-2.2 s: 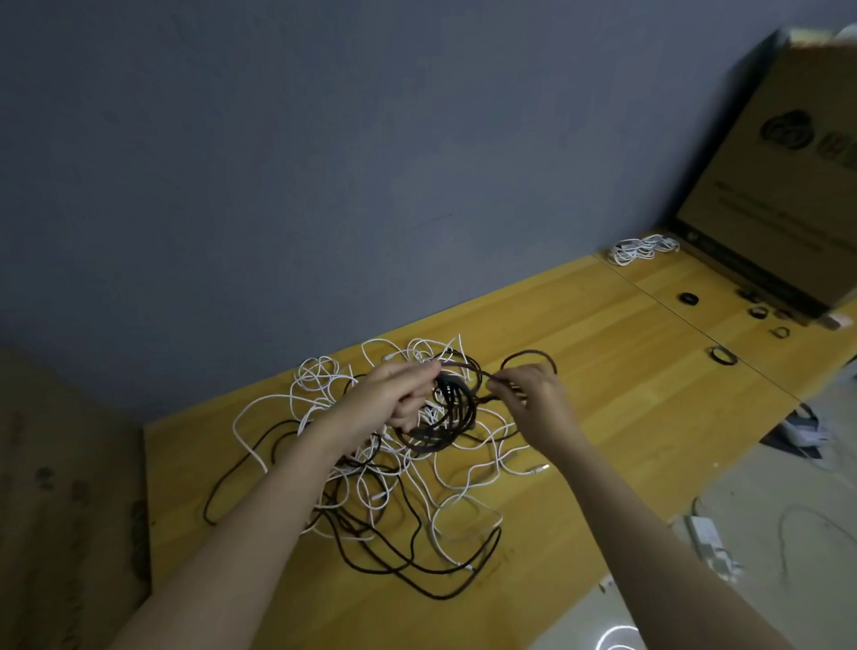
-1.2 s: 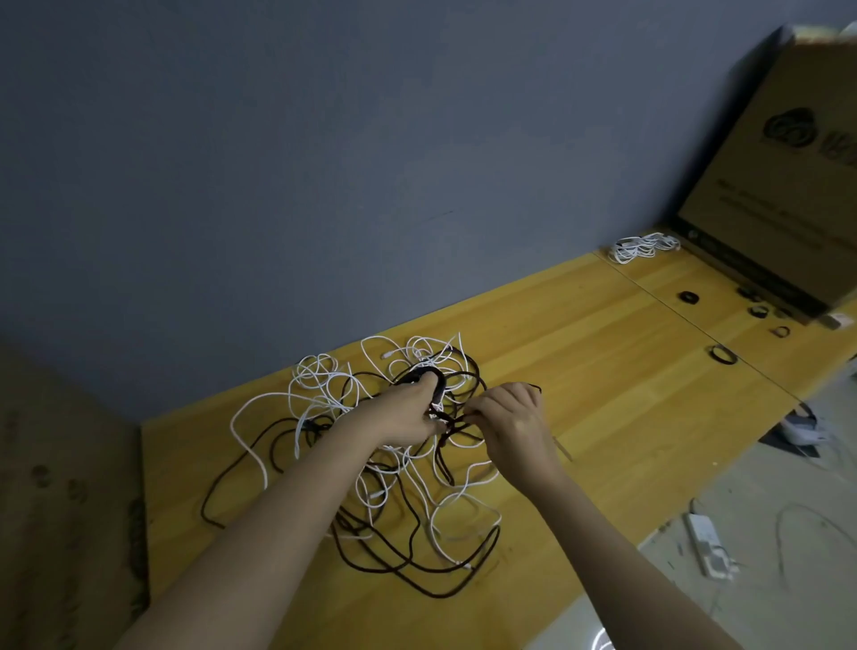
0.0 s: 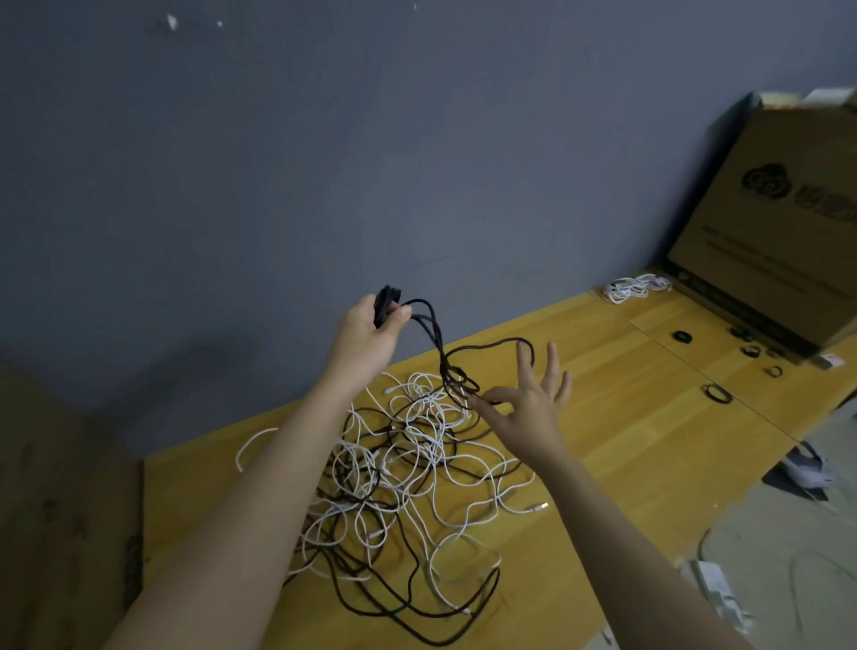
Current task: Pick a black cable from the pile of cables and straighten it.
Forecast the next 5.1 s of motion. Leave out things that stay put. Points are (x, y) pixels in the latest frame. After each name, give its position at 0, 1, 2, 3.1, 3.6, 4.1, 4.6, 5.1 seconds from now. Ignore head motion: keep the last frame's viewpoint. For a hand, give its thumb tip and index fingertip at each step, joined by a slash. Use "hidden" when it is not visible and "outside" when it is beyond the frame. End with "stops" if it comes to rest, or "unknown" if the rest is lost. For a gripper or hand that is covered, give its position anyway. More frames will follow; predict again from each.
black cable: (395, 308) (427, 314) (339, 328) (427, 387) (378, 340) (433, 426) (405, 337) (446, 416)
left hand: (405, 301)/(401, 311) (440, 306)/(432, 322) (339, 304)/(345, 326) (414, 350)/(420, 380) (394, 345)/(399, 351) (442, 399)/(429, 430) (414, 331)/(415, 340) (458, 392)/(446, 429)
right hand: (468, 397)/(472, 406) (465, 371)/(470, 349) (541, 386)/(540, 388) (486, 364)/(465, 363) (430, 453)/(418, 424) (472, 380)/(476, 380) (444, 462)/(434, 460) (467, 394)/(466, 391)

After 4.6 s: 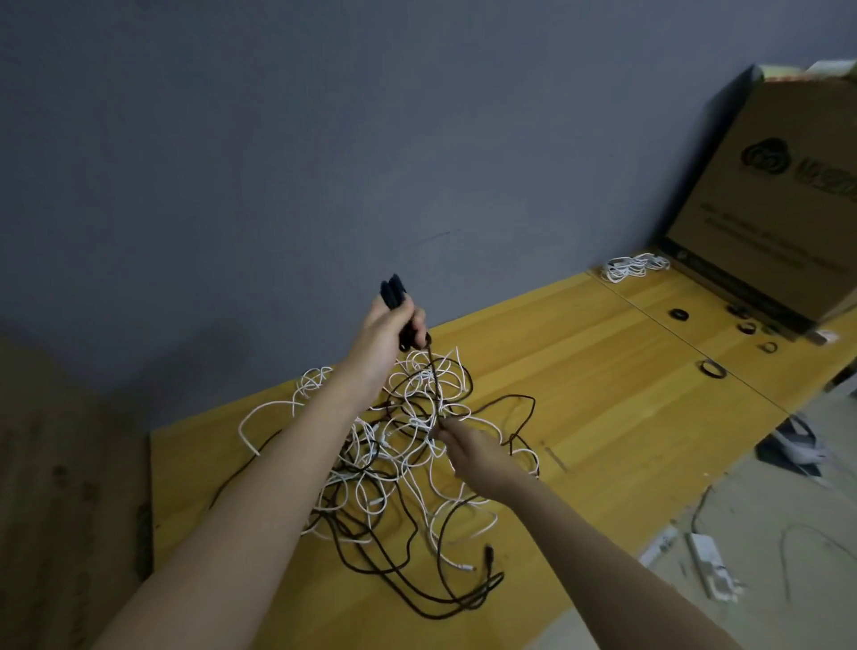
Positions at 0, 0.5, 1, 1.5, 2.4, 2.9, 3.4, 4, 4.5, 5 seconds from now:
black cable: (400, 308) (441, 383) (407, 303) (416, 382) (428, 311) (411, 359) (440, 390) (416, 339) (389, 373) (445, 434)
left hand: (409, 300)/(409, 309) (451, 358)/(440, 395) (391, 269)/(396, 292) (457, 393)/(421, 382) (415, 274)/(429, 297) (448, 369)/(424, 375) (451, 359)/(436, 385) (437, 338)/(439, 337) (424, 387)/(404, 372) (441, 373)/(434, 427)
right hand: (439, 430)/(430, 429) (461, 362)/(460, 359) (462, 407)/(460, 418) (466, 390)/(462, 385) (465, 403)/(468, 388) (454, 389)/(459, 378) (485, 374)/(476, 382) (452, 427)/(465, 405) (427, 450)/(422, 447) (462, 382)/(452, 396)

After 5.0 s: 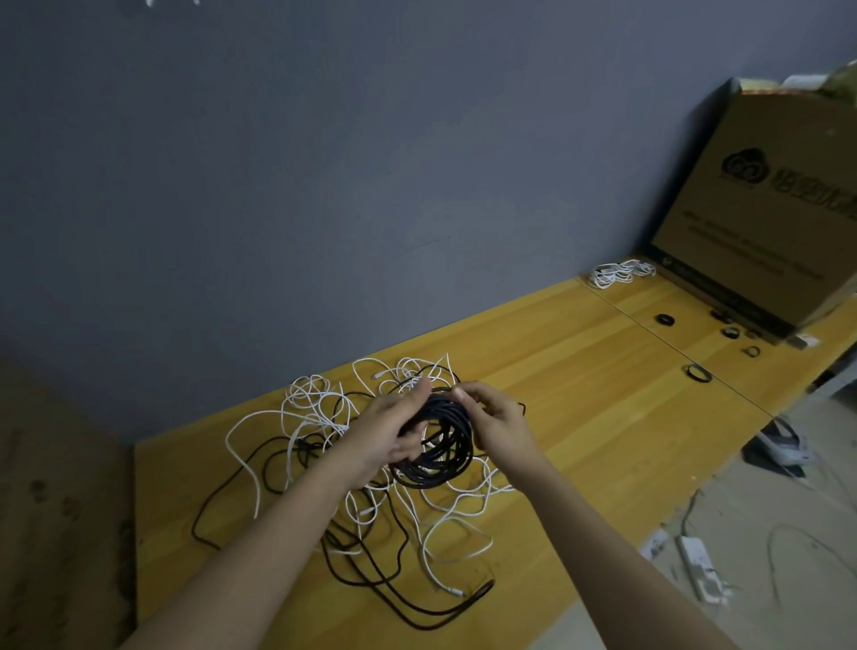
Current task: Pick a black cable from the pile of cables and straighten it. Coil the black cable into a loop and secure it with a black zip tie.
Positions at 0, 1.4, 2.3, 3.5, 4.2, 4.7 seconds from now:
black cable: (434, 442) (677, 417) (746, 306) (718, 319) (746, 253) (811, 112)
black cable tie: (730, 332) (730, 332) (730, 332) (721, 288) (737, 223) (828, 67)
left hand: (429, 382)/(423, 436) (679, 375)/(655, 403) (738, 289)/(732, 301) (704, 300)/(700, 314) (747, 222)/(734, 219) (836, 63)/(823, 64)
right hand: (451, 389)/(441, 404) (696, 386)/(672, 402) (753, 288)/(738, 285) (725, 289)/(723, 285) (743, 226)/(732, 223) (835, 68)/(849, 54)

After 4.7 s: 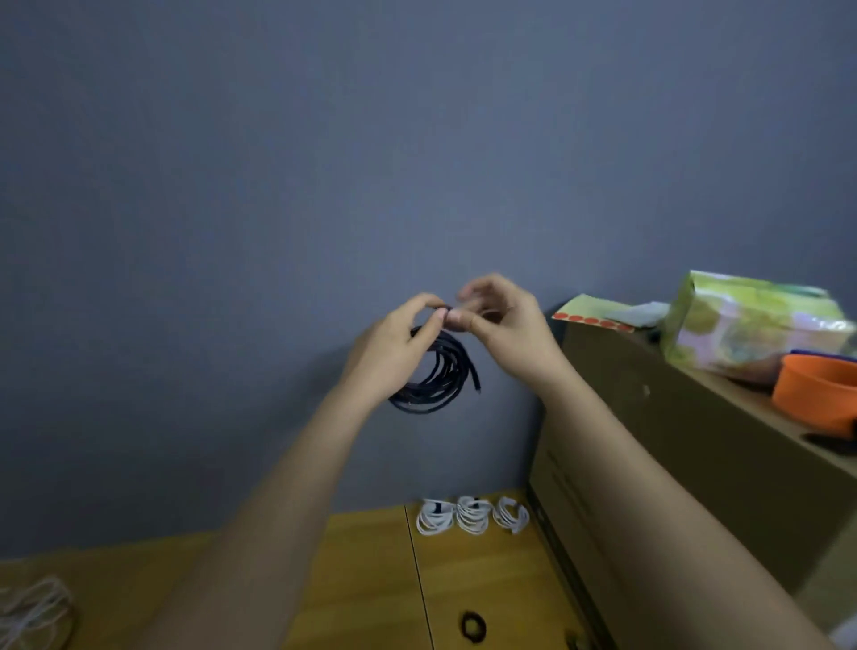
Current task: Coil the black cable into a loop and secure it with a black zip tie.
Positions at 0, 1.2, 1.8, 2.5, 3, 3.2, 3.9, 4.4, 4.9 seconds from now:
black cable: (433, 371) (418, 346) (425, 387) (438, 421) (447, 436) (451, 441) (451, 443) (468, 439) (470, 435)
black cable tie: (449, 312) (440, 272) (461, 309) (477, 367) (464, 397) (470, 403) (472, 391) (492, 378) (478, 367)
left hand: (447, 309)/(448, 307) (428, 269)/(431, 289) (434, 314)/(434, 323) (436, 347)/(438, 363) (447, 363)/(445, 379) (438, 403)/(448, 384) (461, 406)/(449, 377) (481, 420)/(471, 403) (487, 403)/(461, 398)
right hand: (449, 316)/(458, 300) (437, 288)/(428, 280) (478, 315)/(472, 301) (457, 367)/(445, 367) (447, 392)/(438, 381) (454, 395)/(442, 386) (463, 376)/(440, 398) (481, 375)/(485, 388) (467, 360)/(478, 375)

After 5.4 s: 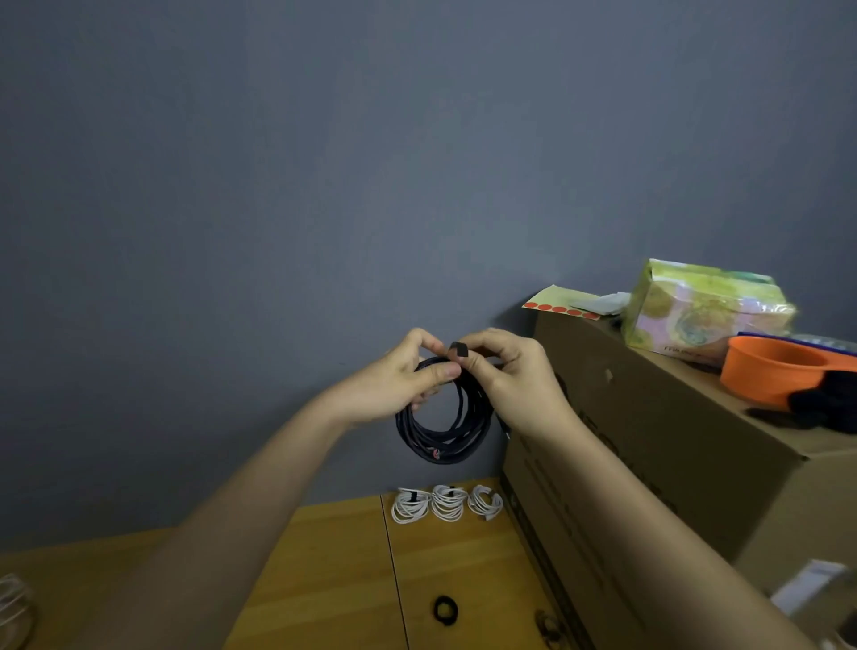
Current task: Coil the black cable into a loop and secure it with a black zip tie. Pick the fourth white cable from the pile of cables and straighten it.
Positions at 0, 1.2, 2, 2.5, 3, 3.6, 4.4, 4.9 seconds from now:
black cable: (443, 413) (439, 433) (437, 487) (478, 561) (472, 546) (477, 540) stops
black cable tie: (458, 351) (450, 392) (437, 452) hidden hidden hidden hidden hidden
left hand: (458, 365)/(449, 357) (449, 370)/(454, 396) (432, 440)/(437, 440) (387, 541)/(390, 545) (395, 551)/(395, 556) (252, 603)/(251, 609) outside outside
right hand: (455, 351)/(445, 352) (447, 410)/(447, 382) (452, 478)/(452, 451) (489, 545)/(493, 543) (479, 563)/(480, 546) (354, 553)/(349, 548) outside outside

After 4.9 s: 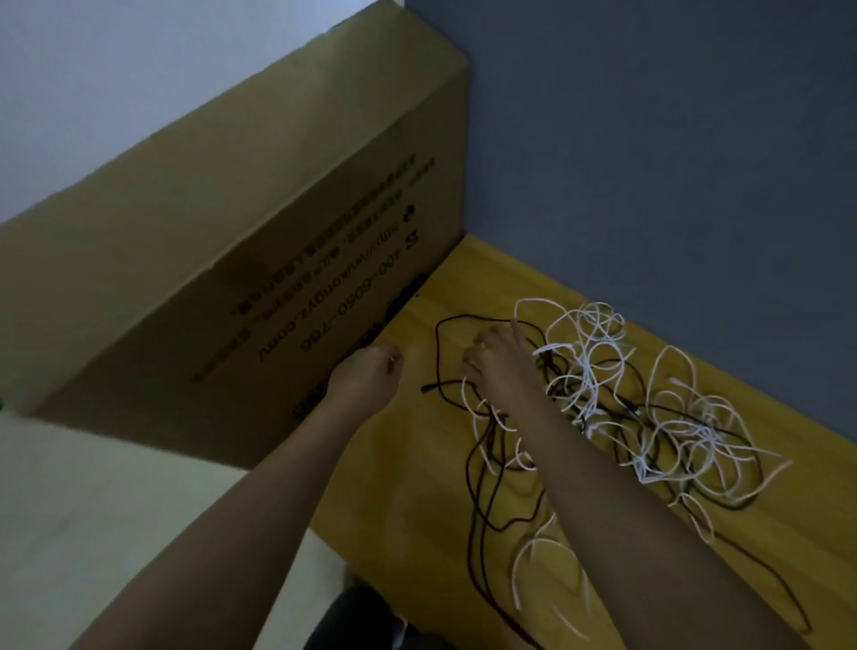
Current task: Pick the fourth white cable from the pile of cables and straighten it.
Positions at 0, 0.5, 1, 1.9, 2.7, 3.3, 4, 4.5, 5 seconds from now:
white cable: hidden hidden (523, 389) (538, 346) hidden outside outside (757, 425) (851, 547)
tangled pile of black and white cables: (603, 422) (588, 442) (583, 444) (597, 455) (662, 505) (607, 575) stops
left hand: (399, 356)/(398, 357) (459, 396)/(473, 371) (499, 368)/(525, 361) (529, 328)/(527, 328) unknown
right hand: (465, 370)/(474, 376) (545, 434)/(553, 418) (541, 441)/(550, 423) (559, 483)/(573, 458) outside outside outside (676, 581)/(658, 559) outside

